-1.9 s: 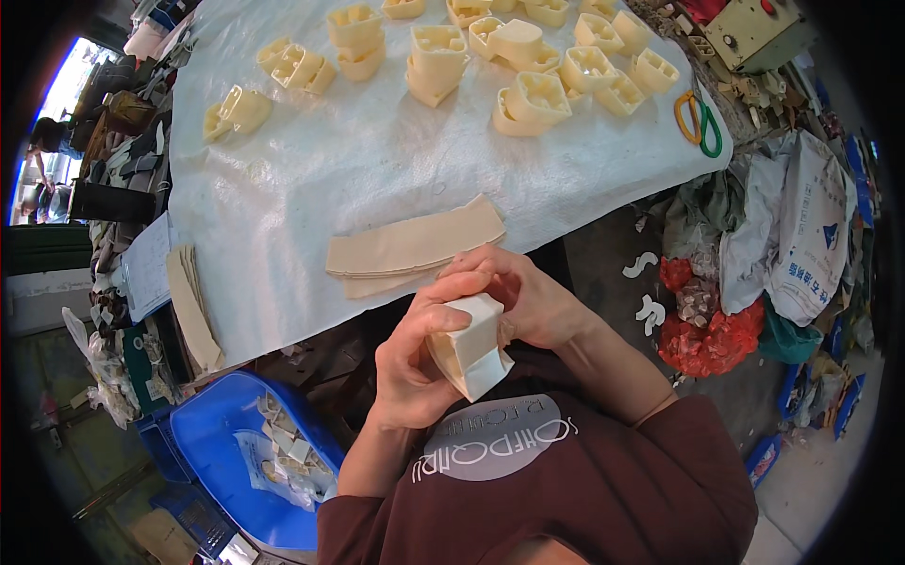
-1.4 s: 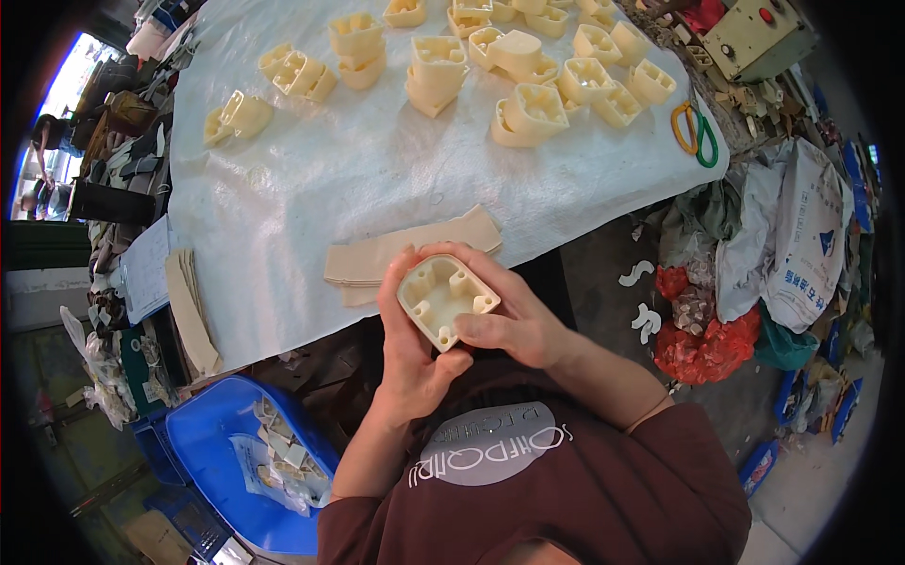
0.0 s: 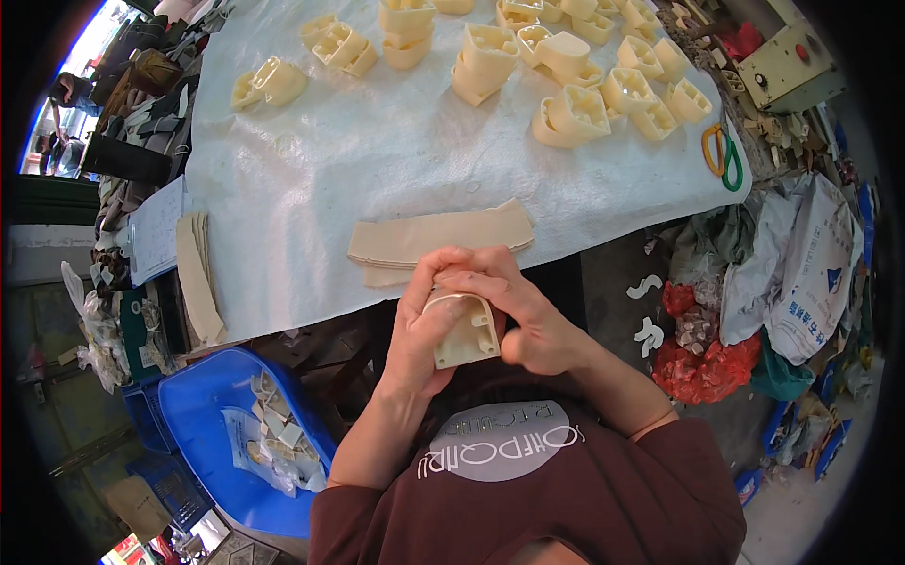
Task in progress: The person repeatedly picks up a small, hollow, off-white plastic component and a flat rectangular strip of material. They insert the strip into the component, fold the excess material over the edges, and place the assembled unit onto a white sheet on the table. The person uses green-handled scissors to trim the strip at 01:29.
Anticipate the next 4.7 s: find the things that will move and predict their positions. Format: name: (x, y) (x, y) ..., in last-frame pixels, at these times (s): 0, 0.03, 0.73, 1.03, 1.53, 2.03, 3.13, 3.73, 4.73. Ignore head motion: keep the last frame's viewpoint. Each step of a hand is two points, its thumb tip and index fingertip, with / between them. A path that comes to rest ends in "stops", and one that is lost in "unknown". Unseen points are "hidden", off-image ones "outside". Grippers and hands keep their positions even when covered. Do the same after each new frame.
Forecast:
hollow off-white plastic component: (465, 331) (466, 330) (445, 302) (459, 287) (463, 274) (460, 289) (456, 297) hidden hidden
beige material strip: (458, 294) (459, 292) (442, 294) (434, 295) (487, 265) (482, 280) (446, 276) hidden hidden
beige material strip: (440, 230) (440, 230) (440, 230) (440, 230) (440, 230) (440, 230) (440, 230) (440, 230) (403, 223)
left hand: (434, 286)/(465, 255) (435, 288)/(463, 251) (407, 266)/(422, 231) (382, 267)/(429, 227) (463, 302)/(446, 236) (451, 293)/(441, 246) (443, 289)/(448, 257) (254, 425)/(242, 422) (422, 290)/(423, 258)
right hand: (470, 357)/(449, 285) (477, 339)/(451, 283) (478, 319)/(449, 249) (466, 343)/(448, 268) (474, 308)/(474, 235) (481, 309)/(468, 247) (466, 314)/(457, 259) (430, 254)/(427, 241) (431, 222)/(432, 219)

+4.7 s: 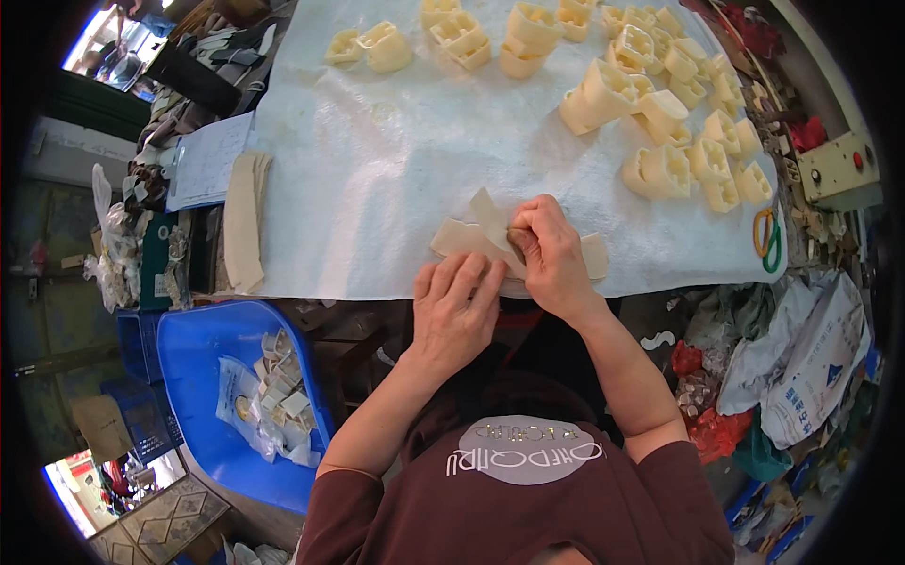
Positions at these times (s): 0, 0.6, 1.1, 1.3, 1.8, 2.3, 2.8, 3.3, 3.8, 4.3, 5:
hollow off-white plastic component: (386, 48) (386, 48) (386, 48) (386, 48) (386, 48) (386, 48) (386, 48) (377, 48) (431, 81) (507, 147) (590, 261)
beige material strip: (495, 226) (717, 201) (574, 238) (664, 211) (713, 246) (694, 275) (707, 268) (683, 246) (695, 278) (694, 322) (691, 359)
left hand: (486, 293)/(499, 264) (489, 283)/(493, 250) (512, 257)/(519, 245) (497, 253)/(494, 239) (507, 259)/(469, 236) (466, 271)/(414, 244) (396, 75)/(363, 32) (397, 61)/(360, 46) (442, 114)/(404, 74) (510, 190)/(504, 160) (568, 300)/(553, 200)
right hand: (517, 232)/(520, 230) (707, 199)/(700, 187) (589, 225)/(589, 224) (686, 200)/(678, 179) (767, 211)/(728, 188) (743, 229)/(739, 213) (741, 246)/(747, 234) (718, 232)/(721, 225) (727, 260)/(729, 254) (731, 289)/(731, 285) (663, 342)/(641, 319)

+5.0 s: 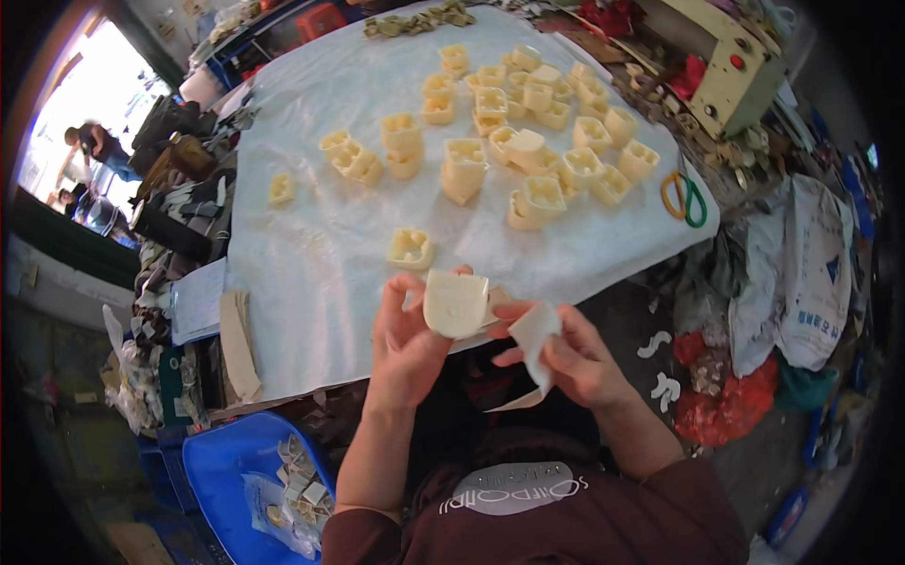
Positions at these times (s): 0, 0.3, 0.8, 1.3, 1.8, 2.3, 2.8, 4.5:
hollow off-white plastic component: (455, 302) (466, 345) (456, 383) (466, 396) (469, 393) (450, 376) (462, 373) (452, 381)
beige material strip: (534, 339) (523, 357) (493, 416) (486, 400) (488, 393) (483, 383) (506, 366) (504, 332)
left hand: (448, 335)/(420, 270) (478, 378)/(441, 308) (464, 398)/(457, 375) (476, 411)/(471, 387) (478, 412)/(473, 386) (472, 401)/(463, 383) (481, 409)/(469, 390) (476, 415)/(448, 390)
right hand: (552, 339)/(531, 330) (534, 357)/(516, 348) (501, 412)/(500, 398) (488, 404)/(500, 393) (491, 396)/(507, 389) (491, 440)/(518, 411) (495, 427)/(483, 336) (493, 348)/(480, 338)

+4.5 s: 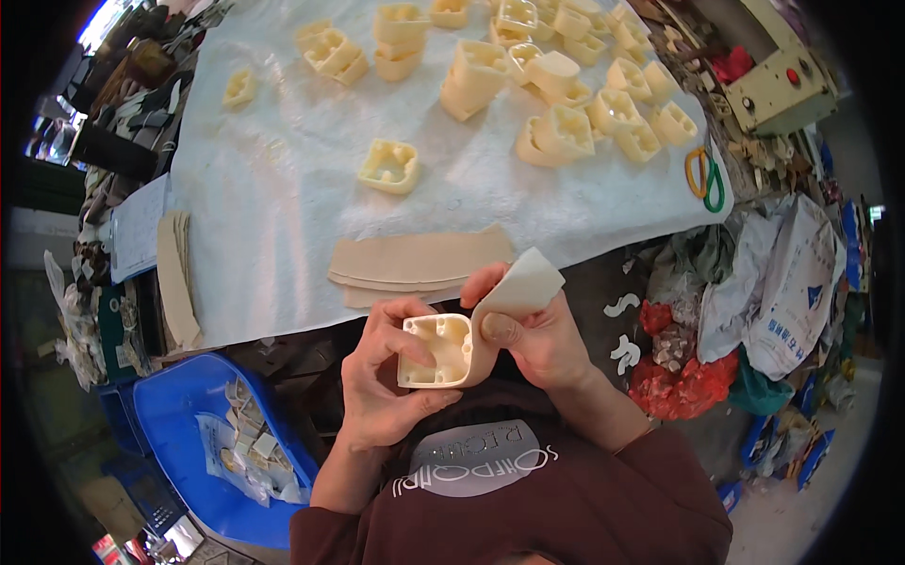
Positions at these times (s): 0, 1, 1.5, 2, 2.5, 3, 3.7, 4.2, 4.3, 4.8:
hollow off-white plastic component: (438, 350) (544, 301) (521, 314) (467, 313) (455, 336) (474, 340) (478, 322) (465, 300) (459, 304) (469, 314)
beige material strip: (512, 294) (590, 277) (569, 292) (512, 314) (480, 322) (491, 326) (468, 359) hidden hidden hidden
left hand: (464, 395)/(432, 362) (556, 358)/(551, 288) (529, 371)/(530, 297) (489, 349)/(448, 293) (464, 368)/(455, 290) (484, 366)/(483, 308) (473, 380)/(448, 247) (477, 342)/(436, 259) (467, 336)/(437, 255) (430, 326)/(459, 263)
right hand: (500, 317)/(477, 296) (590, 282)/(579, 280) (559, 302)/(570, 294) (521, 315)/(527, 309) (489, 355)/(500, 341) (503, 360)/(482, 276) (491, 369)/(449, 274) (473, 315)/(459, 256) (475, 320)/(461, 258) (455, 371)/(473, 268)

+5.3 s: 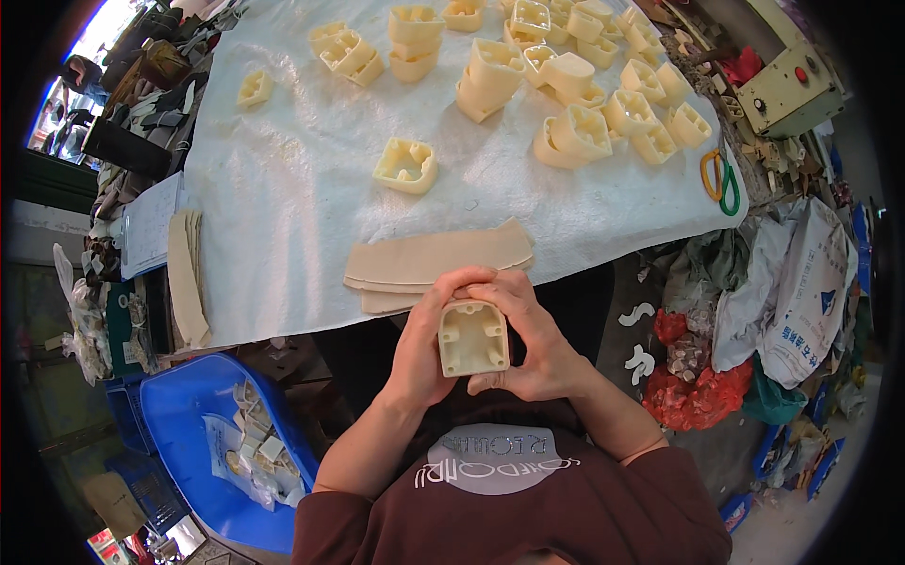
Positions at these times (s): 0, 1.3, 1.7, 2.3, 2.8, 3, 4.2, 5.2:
hollow off-white plastic component: (472, 338) (485, 334) (505, 330) (495, 285) (486, 302) (486, 308) (453, 319) hidden
beige material strip: hidden (473, 293) (477, 328) (502, 317) (504, 291) (471, 285) (451, 289) hidden
beige material strip: (436, 256) (436, 256) (436, 256) (436, 256) (436, 256) (436, 256) (436, 256) (432, 212)
left hand: (450, 294)/(478, 267) (482, 314)/(479, 258) (447, 324)/(480, 253) (486, 328)/(463, 243) (471, 301)/(467, 252) (487, 319)/(481, 260) (446, 325)/(445, 276) (364, 325)/(365, 302)
right hand: (469, 394)/(470, 290) (508, 317)/(496, 292) (499, 352)/(494, 283) (498, 337)/(503, 250) (502, 323)/(500, 260) (512, 325)/(499, 272) (477, 325)/(473, 270) (452, 235)/(465, 228)

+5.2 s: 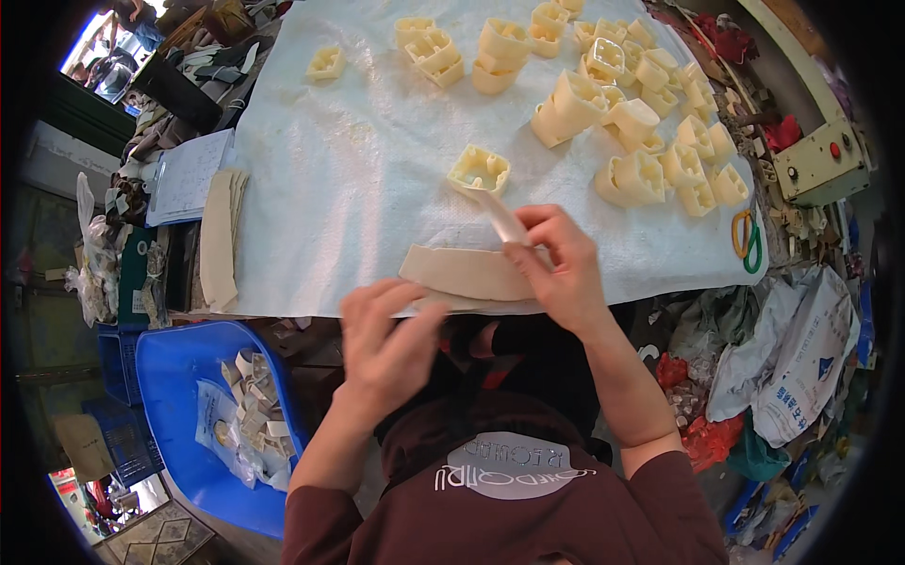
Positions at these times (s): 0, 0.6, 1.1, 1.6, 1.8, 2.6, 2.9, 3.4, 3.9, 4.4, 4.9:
hollow off-white plastic component: (479, 172) (481, 166) (551, 286) (507, 317) (509, 327) (522, 334) (504, 320) (530, 331) (540, 356) (540, 340) (527, 327)
beige material strip: (505, 223) (668, 301) (622, 292) (563, 352) (543, 355) (563, 347) (559, 327) (597, 324) (610, 318) (632, 305) (613, 311)
left hand: (415, 319)/(426, 297) (497, 187)/(464, 136) (532, 331)/(549, 221) (519, 338)/(521, 286) (509, 353)/(529, 314) (524, 369)/(538, 325) (524, 357)/(523, 320) (537, 389)/(540, 347) (532, 415)/(536, 375) (547, 387)/(532, 348) (555, 367)/(523, 298)
right hand: (518, 249)/(532, 244) (693, 280)/(689, 265) (643, 306)/(619, 290) (568, 356)/(574, 340) (548, 365)/(559, 350) (547, 361)/(568, 347) (548, 425)/(590, 381) (580, 364)/(573, 281) (594, 329)/(573, 303) (604, 328)/(581, 310) (574, 332)/(570, 304)

